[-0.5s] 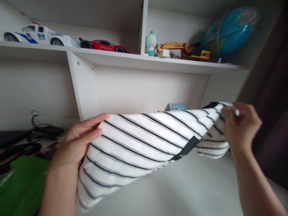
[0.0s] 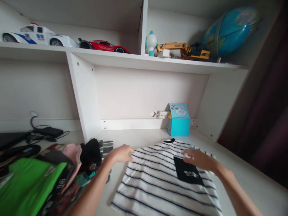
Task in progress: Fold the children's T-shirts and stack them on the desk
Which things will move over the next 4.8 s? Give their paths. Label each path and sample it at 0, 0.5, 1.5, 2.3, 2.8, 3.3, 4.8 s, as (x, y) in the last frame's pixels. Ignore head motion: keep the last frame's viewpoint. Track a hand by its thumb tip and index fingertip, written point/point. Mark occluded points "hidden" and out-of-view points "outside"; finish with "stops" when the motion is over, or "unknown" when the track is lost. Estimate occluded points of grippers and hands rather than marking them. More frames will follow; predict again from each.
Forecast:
white T-shirt with black stripes: (164, 179) (163, 177) (187, 161) (170, 177) (161, 173) (157, 170) (163, 176)
left hand: (136, 164)/(138, 158) outside/(184, 212) (167, 198)/(166, 198) (132, 176)/(132, 172) (143, 162)/(143, 163) (134, 148)/(134, 140) (142, 156)/(139, 148)
right hand: (184, 158)/(181, 156) (202, 191)/(207, 197) (140, 124)/(139, 119) (174, 156)/(168, 154) (161, 141)/(164, 140) (151, 155)/(152, 147) outside/(134, 184)

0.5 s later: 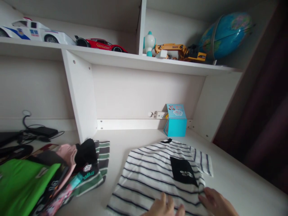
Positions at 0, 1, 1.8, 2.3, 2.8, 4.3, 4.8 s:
white T-shirt with black stripes: (160, 177) (183, 161) (166, 177) (157, 173) (153, 170) (159, 176) (163, 188)
left hand: outside/(179, 212) (162, 199)/(162, 198) (128, 177)/(128, 172) (139, 162)/(140, 163) (131, 149)/(131, 140) (139, 157)/(136, 148) (140, 157)/(136, 148)
right hand: (197, 191)/(202, 197) (138, 124)/(136, 120) (170, 156)/(164, 154) (158, 141)/(161, 140) (148, 156)/(149, 147) outside/(130, 185) outside

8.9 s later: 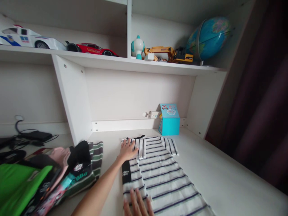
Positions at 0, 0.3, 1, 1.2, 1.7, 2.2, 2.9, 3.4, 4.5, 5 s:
white T-shirt with black stripes: (160, 177) (156, 173) (153, 172) (149, 174) (147, 179) (144, 174) (145, 167) (145, 169) (146, 184) (148, 187)
left hand: (138, 148)/(135, 141) (138, 149)/(135, 141) (134, 144)/(134, 139) (129, 140)/(129, 136) (132, 145)/(133, 140) (132, 145)/(134, 142) (132, 145)/(130, 140) (133, 145)/(132, 139) (146, 153)/(143, 144) outside

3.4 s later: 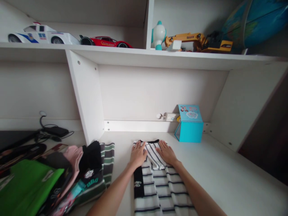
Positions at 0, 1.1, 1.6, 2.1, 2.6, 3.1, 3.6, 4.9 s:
white T-shirt with black stripes: (160, 180) outside hidden hidden (178, 202) (173, 203) hidden outside
left hand: (146, 150)/(145, 142) (162, 162)/(158, 151) outside outside (143, 159)/(141, 159) (141, 158)/(143, 154) (134, 161)/(141, 158) (169, 210)/(155, 169)

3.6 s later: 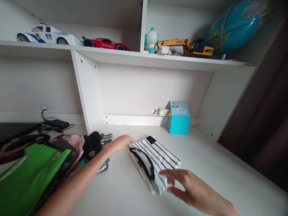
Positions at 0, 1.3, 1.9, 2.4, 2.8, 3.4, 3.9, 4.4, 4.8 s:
white T-shirt with black stripes: (154, 161) (159, 170) (192, 168) (200, 169) (208, 170) (223, 172) stops
green and gray striped T-shirt: (105, 144) (105, 144) (105, 144) (105, 144) (105, 144) (99, 160) (98, 146) (145, 167) (150, 166)
pile of dark and pink T-shirts: (76, 153) (76, 153) (76, 153) (76, 153) (76, 153) (76, 153) (72, 163) (79, 152) (79, 152)
left hand: (129, 146)/(134, 144) (154, 178)/(146, 152) (150, 197)/(153, 177) (147, 196)/(153, 178) (147, 200)/(154, 178) (108, 156)/(110, 154) (80, 151)/(89, 148) (117, 154)/(119, 148) (127, 157)/(131, 152)
right hand: (170, 186)/(160, 174) (162, 161)/(166, 148) (193, 180)/(190, 166) unknown

